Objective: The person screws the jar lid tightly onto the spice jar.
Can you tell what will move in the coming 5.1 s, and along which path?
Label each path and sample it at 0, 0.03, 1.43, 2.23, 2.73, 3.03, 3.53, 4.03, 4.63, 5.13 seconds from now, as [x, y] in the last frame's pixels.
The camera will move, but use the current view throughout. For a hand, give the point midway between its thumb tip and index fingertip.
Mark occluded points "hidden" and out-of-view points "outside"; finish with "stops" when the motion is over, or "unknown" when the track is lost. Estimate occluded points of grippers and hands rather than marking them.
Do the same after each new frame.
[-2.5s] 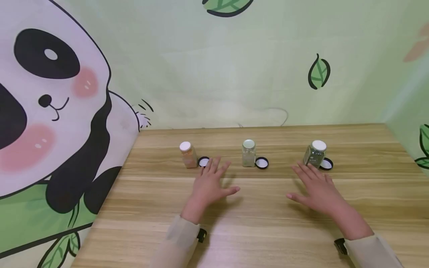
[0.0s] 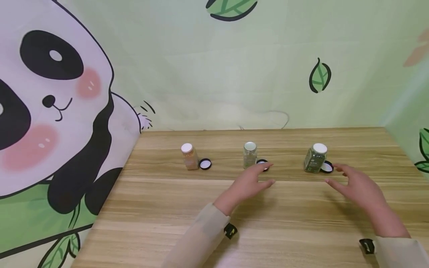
left hand: [267, 168] [268, 168] [286, 156] [298, 155] [301, 156] [303, 155] [304, 155] stops
right hand: [317, 169] [318, 169] [319, 160] [317, 160] [316, 161] [315, 161] [316, 163] [316, 164] [314, 164] [318, 163]

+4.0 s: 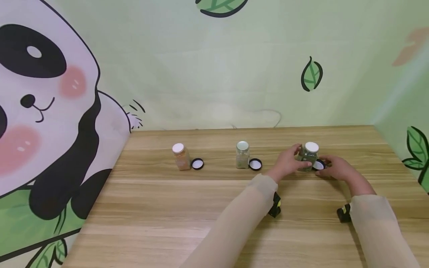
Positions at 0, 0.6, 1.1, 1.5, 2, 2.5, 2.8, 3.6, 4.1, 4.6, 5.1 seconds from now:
black jar lid with white liner: [319, 165] [319, 164] [321, 163] [324, 162] [328, 158] [330, 154] [330, 153] [329, 149] [328, 147] [327, 145] [324, 144]
right hand: [308, 162] [306, 162] [310, 161] [313, 161] [316, 157] [319, 152] [319, 151] [317, 149] [315, 146] [314, 144] [309, 142]

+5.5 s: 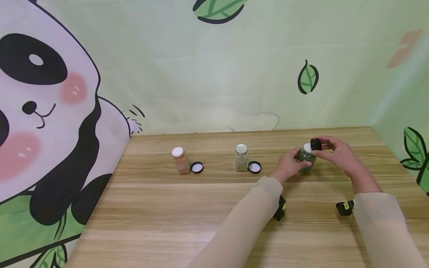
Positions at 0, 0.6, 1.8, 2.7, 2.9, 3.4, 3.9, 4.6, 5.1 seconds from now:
right hand: [302, 144] [299, 145] [298, 147] stops

